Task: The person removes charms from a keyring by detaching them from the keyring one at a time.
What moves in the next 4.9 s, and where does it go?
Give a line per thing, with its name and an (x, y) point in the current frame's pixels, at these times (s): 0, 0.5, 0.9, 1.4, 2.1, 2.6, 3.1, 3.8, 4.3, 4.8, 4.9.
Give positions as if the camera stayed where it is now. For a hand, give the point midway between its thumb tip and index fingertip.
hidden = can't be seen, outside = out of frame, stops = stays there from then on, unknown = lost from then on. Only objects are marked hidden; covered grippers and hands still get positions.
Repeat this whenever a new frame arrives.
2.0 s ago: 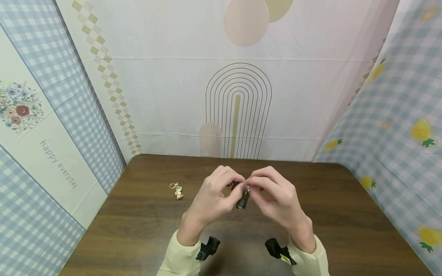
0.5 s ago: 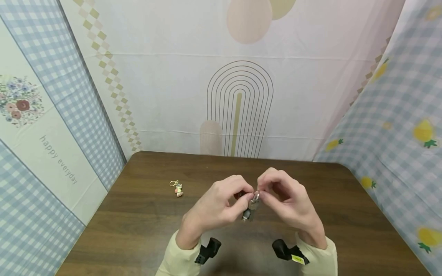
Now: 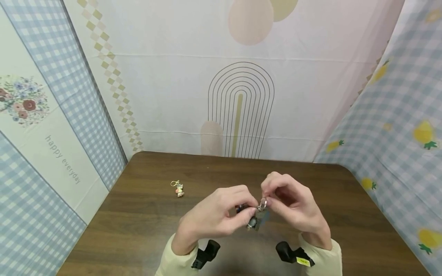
keyring with keys and charms: (259, 214) (258, 211) (257, 207) (247, 197) (246, 198) (245, 196) (245, 199) (246, 198) (250, 200) stops
small blue figure charm: (240, 209) (238, 207) (237, 200) (232, 193) (231, 188) (230, 188) (231, 189) (232, 191) (236, 189) (239, 191) (239, 191)
left hand: (256, 211) (257, 206) (254, 197) (247, 188) (246, 186) (245, 184) (245, 187) (247, 189) (251, 190) (255, 192) (254, 192)
right hand: (267, 198) (267, 197) (262, 195) (255, 198) (254, 198) (253, 196) (253, 198) (253, 196) (255, 188) stops

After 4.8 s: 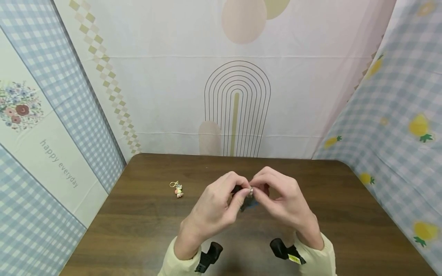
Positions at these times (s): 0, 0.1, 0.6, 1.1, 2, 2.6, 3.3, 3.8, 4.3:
small blue figure charm: (235, 190) (235, 190) (234, 190) (233, 191) (234, 194) (235, 193) (234, 196) (209, 177) (208, 175)
left hand: (251, 190) (251, 191) (247, 190) (248, 191) (249, 192) (249, 192) (249, 194) (224, 175) (212, 170)

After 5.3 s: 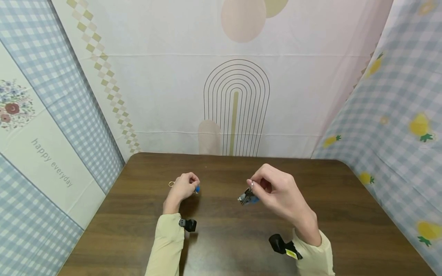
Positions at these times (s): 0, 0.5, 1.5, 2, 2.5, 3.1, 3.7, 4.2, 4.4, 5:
left hand: (200, 183) (199, 186) (201, 177) (210, 170) (227, 177) (247, 193) (249, 199) (248, 200) (245, 196) (245, 192)

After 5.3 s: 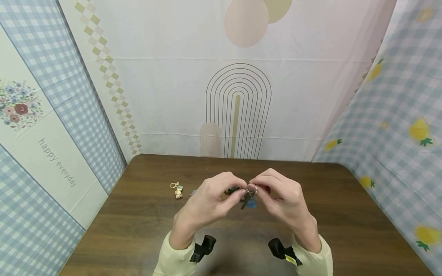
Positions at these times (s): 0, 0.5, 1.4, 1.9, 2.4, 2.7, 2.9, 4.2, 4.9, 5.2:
keyring with keys and charms: (249, 197) (250, 197) (252, 197) (251, 202) (255, 203) (254, 204) (253, 203) (255, 205) (250, 202) (249, 203)
left hand: (248, 191) (248, 190) (248, 190) (249, 199) (251, 201) (252, 199) (252, 197) (254, 199) (249, 192) (248, 194)

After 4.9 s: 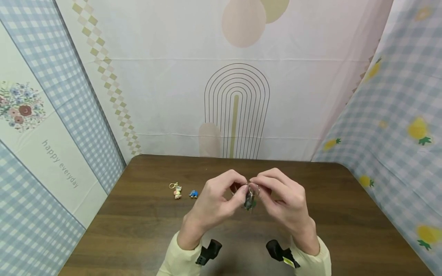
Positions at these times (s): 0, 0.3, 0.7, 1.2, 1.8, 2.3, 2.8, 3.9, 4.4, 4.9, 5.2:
left hand: (249, 188) (248, 190) (244, 188) (244, 187) (244, 185) (246, 186) (246, 187) (247, 192) (250, 196) (252, 198) (247, 191)
right hand: (253, 185) (252, 185) (251, 188) (251, 191) (251, 193) (251, 193) (249, 193) (251, 187) (254, 190) (256, 192) (252, 190)

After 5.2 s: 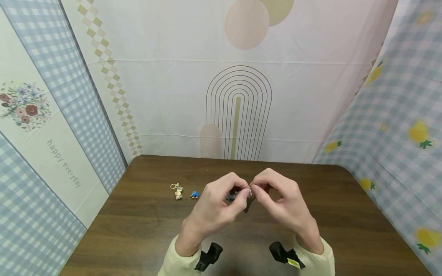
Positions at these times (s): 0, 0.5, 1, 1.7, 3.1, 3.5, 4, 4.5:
keyring with keys and charms: (249, 200) (251, 191) (253, 193) (253, 191) (251, 195) (257, 191) stops
left hand: (249, 192) (250, 182) (253, 183) (253, 184) (252, 188) (257, 186) stops
right hand: (254, 190) (257, 189) (258, 190) (259, 185) (254, 184) (262, 183) stops

